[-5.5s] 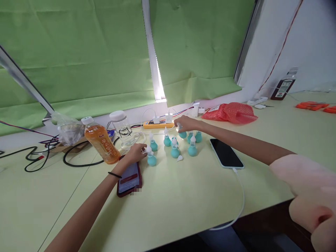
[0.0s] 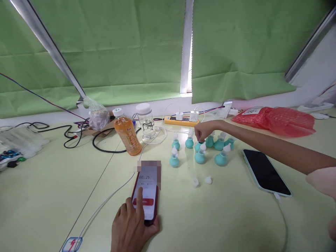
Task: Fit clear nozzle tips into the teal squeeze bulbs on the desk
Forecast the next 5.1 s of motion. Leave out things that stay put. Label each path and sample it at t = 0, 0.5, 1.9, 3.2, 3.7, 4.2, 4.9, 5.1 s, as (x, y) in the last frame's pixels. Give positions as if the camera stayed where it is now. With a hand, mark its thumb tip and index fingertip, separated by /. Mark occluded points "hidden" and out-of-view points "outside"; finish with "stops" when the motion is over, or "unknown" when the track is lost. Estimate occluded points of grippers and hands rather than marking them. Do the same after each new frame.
smartphone in red case: (146, 193) (147, 170) stops
teal squeeze bulb: (199, 147) (203, 128) (178, 176) (178, 175) stops
small white valve insert: hidden hidden hidden hidden (213, 125) (215, 124) (204, 176) (206, 174)
left hand: (152, 210)/(139, 189) (153, 185)/(139, 168) (180, 177)/(179, 175) (179, 177)/(179, 174) (179, 178)/(180, 175) (180, 178)/(179, 172) (195, 192)/(205, 187) (199, 187)/(198, 176)
right hand: (202, 141)/(201, 143) (210, 124)/(211, 128) (213, 137)/(207, 132) (214, 128)/(210, 128) (210, 130)/(209, 130) (212, 115)/(212, 118) (208, 181)/(202, 179) (210, 177)/(205, 175)

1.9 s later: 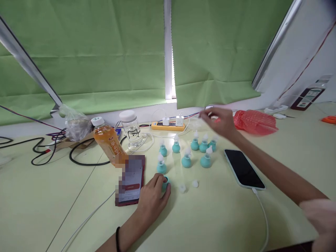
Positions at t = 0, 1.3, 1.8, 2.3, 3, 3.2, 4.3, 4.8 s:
clear plastic nozzle base: (183, 188) (183, 188) (183, 188) (183, 188) (183, 188) (183, 188) (191, 191) (190, 188)
small white valve insert: hidden hidden (197, 130) (198, 128) (189, 182) (191, 180) (196, 186) (197, 186)
left hand: (167, 185)/(166, 184) (166, 186)/(166, 183) (166, 187)/(167, 184) (167, 187)/(166, 180) (182, 200)/(191, 193) (186, 194)/(185, 182) (190, 192)/(192, 191) (193, 192)/(192, 187)
right hand: (195, 142)/(191, 137) (198, 132)/(195, 133) (195, 134)/(194, 134) (195, 120)/(195, 123) (194, 186)/(188, 185) (195, 182)/(191, 180) (198, 189)/(195, 188) (201, 189)/(197, 188)

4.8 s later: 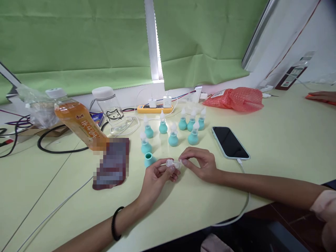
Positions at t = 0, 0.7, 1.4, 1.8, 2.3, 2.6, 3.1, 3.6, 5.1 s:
teal squeeze bulb: (150, 161) (150, 161) (150, 161) (150, 161) (150, 161) (150, 161) (150, 161) (150, 161) (170, 173)
clear plastic nozzle base: (174, 165) (175, 168) (174, 167) (173, 169) (175, 168) (175, 169) (178, 172) (178, 173) (185, 160)
left hand: (176, 166)/(176, 162) (177, 166)/(177, 168) (175, 165)/(175, 170) (176, 168)/(174, 172) (178, 170)/(177, 169) (178, 170)/(176, 172) (181, 176)/(177, 178) (180, 177)/(179, 178) (173, 178)/(172, 169)
right hand: (184, 163)/(180, 161) (182, 165)/(177, 162) (179, 175)/(177, 168) (179, 175)/(176, 168) (179, 170)/(174, 165) (179, 169)/(177, 178) (180, 169)/(183, 180) (180, 160)/(181, 180) (184, 167)/(184, 158)

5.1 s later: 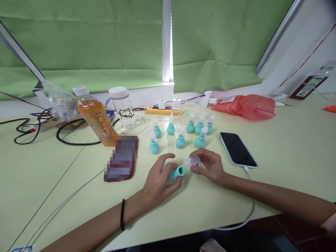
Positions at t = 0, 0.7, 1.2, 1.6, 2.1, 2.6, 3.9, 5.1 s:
teal squeeze bulb: (176, 173) (167, 177) (169, 180) (171, 182) (167, 175) (167, 178) (169, 180) (170, 181)
clear plastic nozzle base: (192, 162) (184, 173) (184, 175) (183, 177) (178, 170) (180, 172) (183, 176) (183, 178)
white cone nozzle tip: (190, 160) (190, 160) (190, 160) (190, 160) (188, 159) (188, 167) (189, 174) (189, 175)
left hand: (179, 178)/(179, 169) (181, 181)/(178, 175) (179, 182)/(178, 176) (180, 183)/(179, 175) (176, 174)/(177, 170) (179, 179)/(181, 174) (181, 181)/(183, 179) (182, 184)/(183, 182)
right hand: (191, 168)/(191, 160) (187, 178)/(183, 171) (187, 181)/(180, 172) (184, 184)/(177, 175) (191, 165)/(187, 156) (191, 175)/(185, 165) (193, 178)/(191, 181) (193, 183)/(190, 181)

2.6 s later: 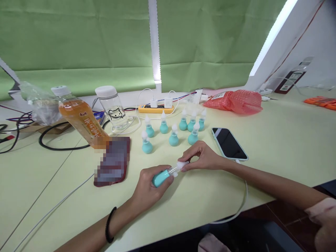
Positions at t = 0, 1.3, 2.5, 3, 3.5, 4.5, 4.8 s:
teal squeeze bulb: (161, 178) (163, 180) (164, 181) (163, 181) (165, 182) (178, 152) (184, 143)
clear plastic nozzle base: (174, 171) (176, 175) (176, 176) (176, 174) (173, 175) (183, 146) (189, 137)
white cone nozzle tip: (181, 165) (182, 171) (182, 173) (182, 170) (177, 168) (186, 141) (191, 130)
left hand: (172, 177)/(174, 172) (174, 180)/(176, 178) (176, 182)/(177, 180) (175, 181)/(176, 176) (174, 182)/(176, 174) (165, 169)/(168, 160) (165, 171)/(171, 164)
right hand: (184, 172)/(178, 163) (186, 175)/(185, 179) (186, 181)/(184, 179) (185, 180)/(180, 172) (177, 170)/(171, 168) (183, 152)/(185, 146) (186, 141)/(191, 127)

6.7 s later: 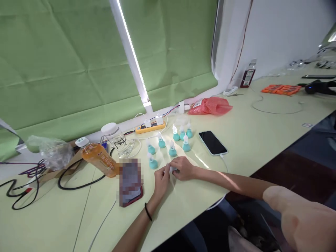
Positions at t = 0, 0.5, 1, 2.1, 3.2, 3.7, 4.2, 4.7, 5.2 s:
teal squeeze bulb: (175, 170) (178, 167) (178, 168) (176, 164) (178, 163) (179, 170) (180, 170) (181, 170) (183, 160)
clear plastic nozzle base: (174, 159) (171, 166) (170, 168) (170, 163) (172, 160) (171, 162) (171, 161) (171, 162) (174, 152)
white cone nozzle tip: (169, 159) (164, 167) (165, 169) (166, 163) (167, 161) hidden hidden hidden (168, 161)
left hand: (169, 165)/(169, 178) (167, 163)/(168, 174) (171, 167)/(169, 173) (169, 166)/(170, 164) (169, 164)/(167, 159) (169, 165)/(171, 163) (170, 166)/(172, 166) (170, 166)/(171, 167) (166, 165)/(166, 166)
right hand: (176, 170)/(174, 170) (173, 169)/(169, 166) (173, 172)/(169, 169) (171, 168)/(169, 164) (171, 161)/(172, 164) (172, 157)/(172, 168) (172, 158)/(174, 169) (171, 158)/(174, 169) (176, 150)/(175, 159)

